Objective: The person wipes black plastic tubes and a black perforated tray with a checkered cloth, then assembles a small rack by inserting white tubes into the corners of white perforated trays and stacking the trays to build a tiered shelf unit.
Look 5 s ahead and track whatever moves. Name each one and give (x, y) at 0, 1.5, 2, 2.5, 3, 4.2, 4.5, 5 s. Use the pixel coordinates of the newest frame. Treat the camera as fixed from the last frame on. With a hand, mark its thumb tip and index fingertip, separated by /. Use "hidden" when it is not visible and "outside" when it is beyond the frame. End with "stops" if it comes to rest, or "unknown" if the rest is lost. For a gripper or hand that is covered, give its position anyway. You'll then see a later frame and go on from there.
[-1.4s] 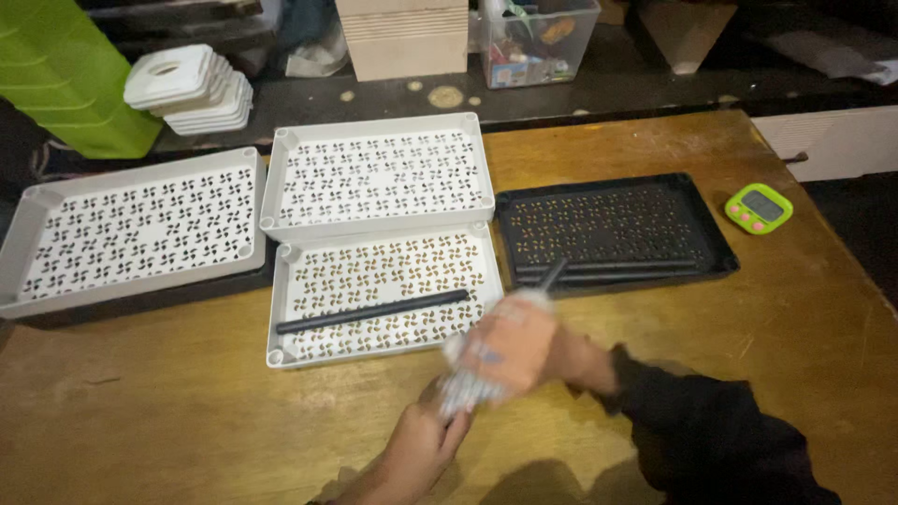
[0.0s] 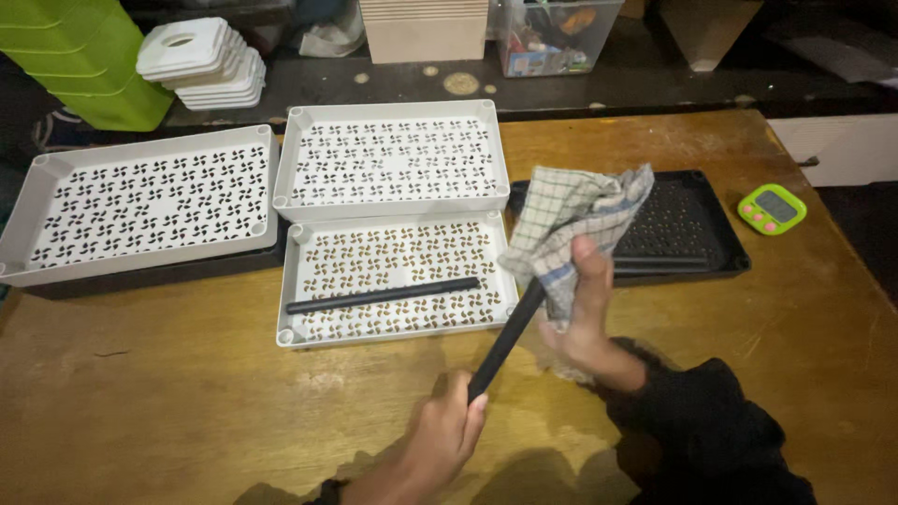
checkered cloth: (572, 224) (473, 292) (459, 358) (497, 352) (563, 355) (625, 373) (487, 343) (463, 372)
black plastic tube: (516, 325) (467, 275) (491, 352) (438, 354) (424, 302) (403, 320) stops
black plastic tube: (638, 261) (638, 261) (638, 261) (638, 261) (638, 261) (628, 227) (558, 295) (500, 327)
left hand: (481, 400)/(471, 385) (485, 396)/(496, 384) (414, 347)/(437, 327) (367, 371)/(347, 357) (369, 315)/(369, 294) (553, 285)/(544, 269) (497, 376)/(490, 329) (464, 394)/(455, 363)
right hand: (558, 261)/(547, 236) (461, 301)/(458, 273) (477, 394)/(474, 341) (521, 341)/(517, 328) (561, 392)/(576, 328) (609, 372)/(637, 342) (483, 427)/(467, 396) (451, 409)/(451, 369)

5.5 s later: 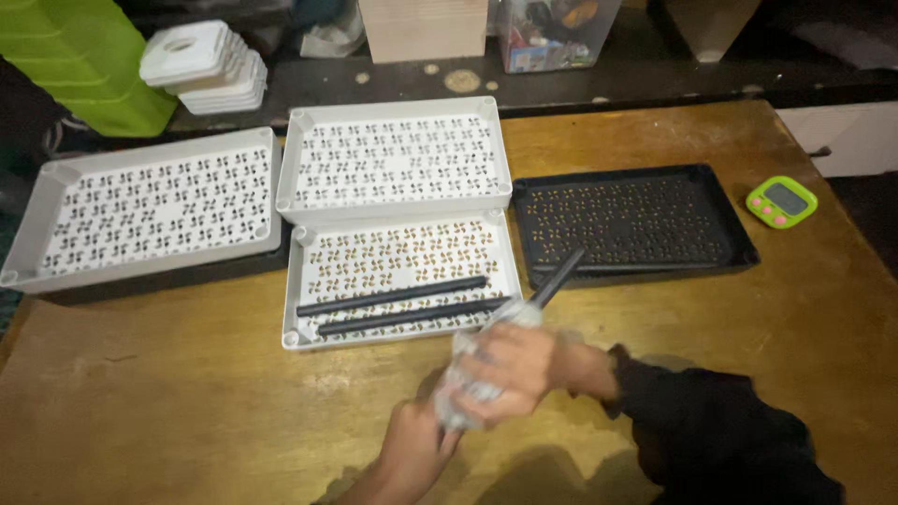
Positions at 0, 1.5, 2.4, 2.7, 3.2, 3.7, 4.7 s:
checkered cloth: (474, 368) (534, 308) (545, 301) (533, 301) (533, 384) (491, 384) (560, 360)
black plastic tube: (512, 327) (506, 292) (498, 336) (505, 342) (479, 388) (552, 355) (410, 289)
left hand: (464, 405)/(458, 376) (480, 363)/(512, 330) (450, 390)/(440, 387) (469, 402)/(462, 412) (413, 398)/(419, 379) (468, 408)/(452, 396) (336, 303)/(331, 285)
right hand: (468, 376)/(464, 376) (520, 345)/(511, 289) (513, 309)/(511, 292) (503, 352)/(494, 306) (516, 403)/(507, 358) (475, 420)/(473, 362) (556, 386)/(546, 332)

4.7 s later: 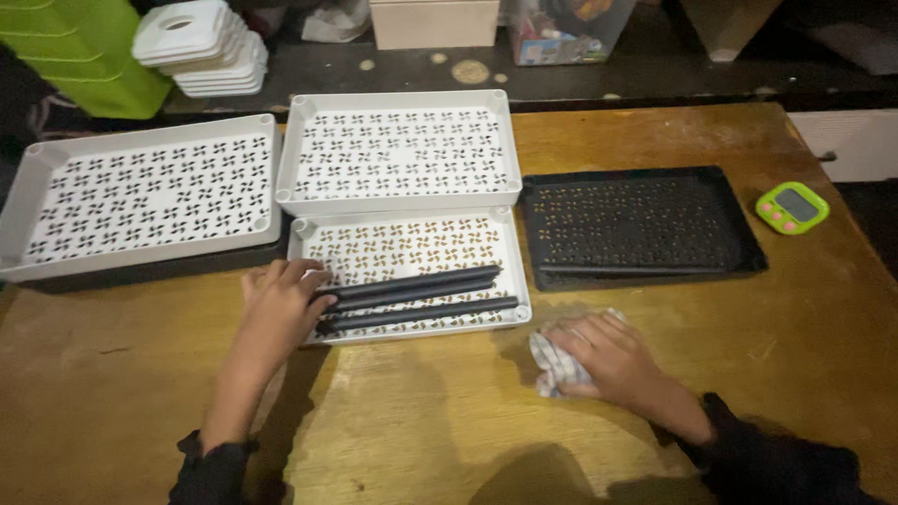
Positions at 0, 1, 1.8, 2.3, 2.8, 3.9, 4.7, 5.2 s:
checkered cloth: (561, 359) (606, 348) (521, 281) (526, 275) (582, 219) (450, 301) (416, 326) (439, 351)
black plastic tube: (410, 283) (382, 287) stops
black plastic tube: (631, 269) (813, 198) (493, 315) (488, 316) (499, 286) (317, 274) (293, 288) (360, 290)
left hand: (333, 296)/(329, 277) (592, 246)/(583, 228) (458, 375)/(451, 364) (457, 380)/(454, 358) (451, 380)/(447, 355) (399, 346)/(399, 308) (393, 343)/(386, 306) (422, 340)/(428, 322)
right hand: (557, 385)/(548, 330) (604, 380)/(608, 322) (473, 350)/(477, 305) (488, 320)/(491, 286) (579, 213)/(564, 202) (496, 255)/(472, 249) (440, 343)/(438, 287) (451, 336)/(440, 326)

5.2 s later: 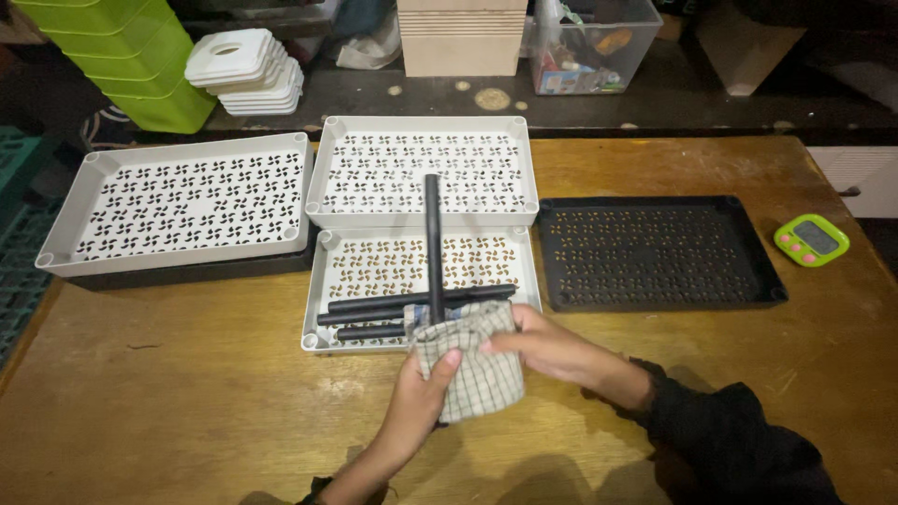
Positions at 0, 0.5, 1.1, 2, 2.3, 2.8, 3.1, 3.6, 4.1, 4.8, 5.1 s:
checkered cloth: (470, 362) (473, 339) (464, 353) (488, 366) (543, 302) (551, 316) (532, 312) (510, 360) (535, 317) (488, 371) (537, 362)
black plastic tube: (436, 281) (411, 275) (492, 330) (542, 354) (525, 345) (532, 351) (538, 334) (551, 333) (546, 329) (503, 351) (489, 357)
left hand: (455, 350)/(459, 333) (442, 341)/(436, 317) (471, 400)/(472, 366) (473, 438)/(471, 426) (488, 410)/(475, 384) (493, 431)/(487, 400) (493, 414)/(484, 385) (496, 421)/(486, 377) (520, 394)/(510, 367) (494, 376)/(460, 339) (462, 370)/(430, 346)
right hand: (483, 347)/(471, 338) (486, 346)/(473, 306) (488, 437)/(458, 370) (477, 448)/(472, 374) (528, 328)/(530, 307) (540, 358)/(535, 331) (572, 313)/(532, 300) (549, 335)/(518, 316) (561, 289)/(547, 278) (492, 381)/(498, 349) (546, 372)/(553, 350)

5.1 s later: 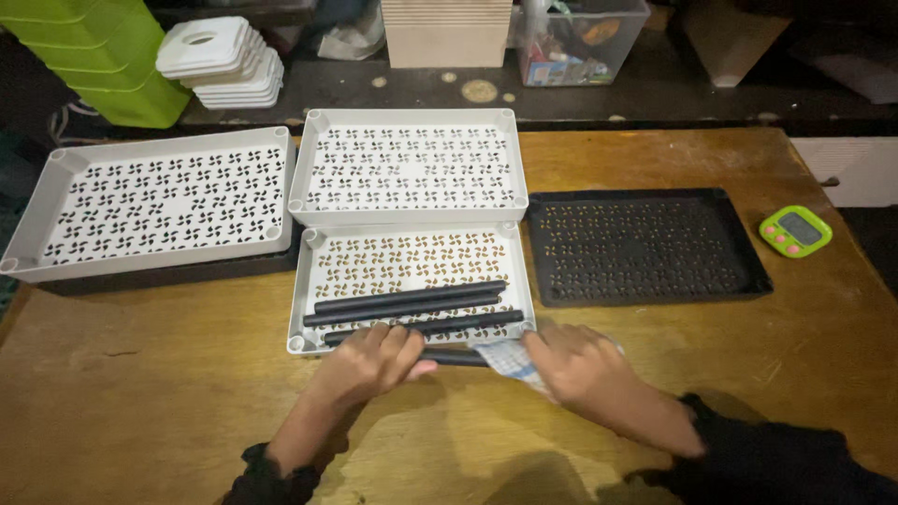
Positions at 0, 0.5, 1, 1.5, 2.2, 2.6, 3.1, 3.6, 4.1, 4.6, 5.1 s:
checkered cloth: (519, 361) (631, 334) (650, 391) (794, 350) (562, 354) (532, 409) (537, 427) (547, 429) (526, 418) (413, 286) (403, 413)
black plastic tube: (470, 358) (443, 322) (649, 298) stops
black perforated tray: (647, 245) (647, 245) (674, 249) (675, 315) (668, 470) outside outside outside outside (497, 393) (493, 397)
white perforated tray: (411, 286) (411, 286) (411, 286) (411, 286) (411, 286) (421, 302) (547, 304) (636, 269) (642, 258) (631, 256) (631, 256)
left hand: (443, 369)/(410, 345) (382, 329)/(376, 309) (565, 318)/(570, 283) (618, 397)/(653, 376) outside (404, 374)/(406, 363) (512, 384)/(528, 368) (612, 330)/(623, 321) (572, 303)/(582, 289) (393, 317)/(394, 306) (410, 320)/(413, 315)
right hand: (528, 371)/(535, 349) (608, 366)/(639, 308) (654, 429)/(641, 375) (784, 361)/(813, 328) (578, 401)/(553, 348) (563, 431)/(520, 409) (564, 444)/(529, 430) (577, 444)/(537, 430) (555, 426)/(520, 414) (428, 326)/(404, 283) (407, 431)/(382, 407)

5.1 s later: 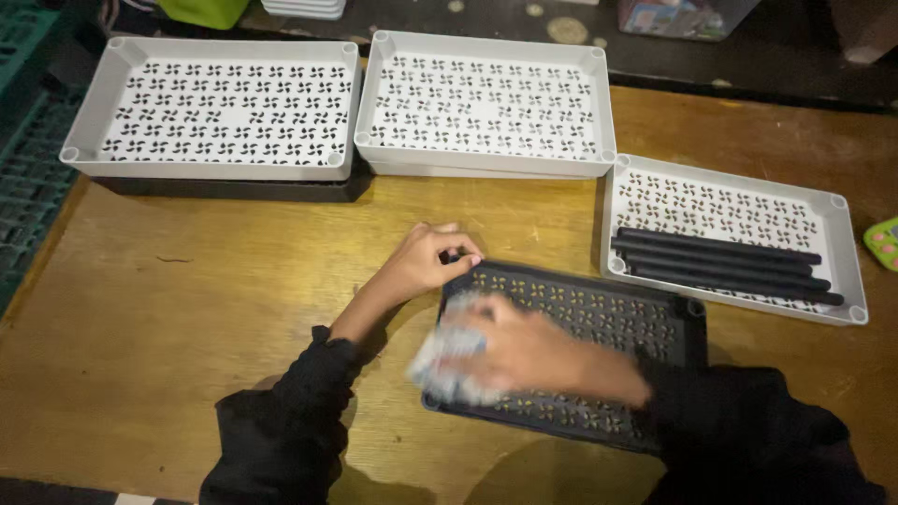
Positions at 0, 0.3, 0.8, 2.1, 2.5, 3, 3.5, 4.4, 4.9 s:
checkered cloth: (456, 353) (447, 363) (485, 279) (628, 293) (548, 302) (531, 384) (548, 441) (597, 378) (809, 283)
black perforated tray: (564, 353) (564, 350) (565, 343) (576, 342) (577, 342) (583, 338) (603, 386) (632, 388) (571, 351)
left hand: (473, 262)/(476, 258) (473, 259)/(471, 256) (471, 236)/(488, 250) (499, 265)/(496, 256) (500, 262)/(497, 253) (502, 253)/(496, 245) (446, 445)/(439, 401) (420, 369)/(444, 380) (382, 291)/(401, 292)
right hand: (459, 372)/(435, 344) (461, 388)/(430, 364) (496, 303)/(481, 283) (633, 328)/(631, 291) (557, 340)/(544, 305) (514, 426)/(505, 378) (546, 466)/(542, 409) (565, 421)/(571, 355) (831, 284)/(835, 259)

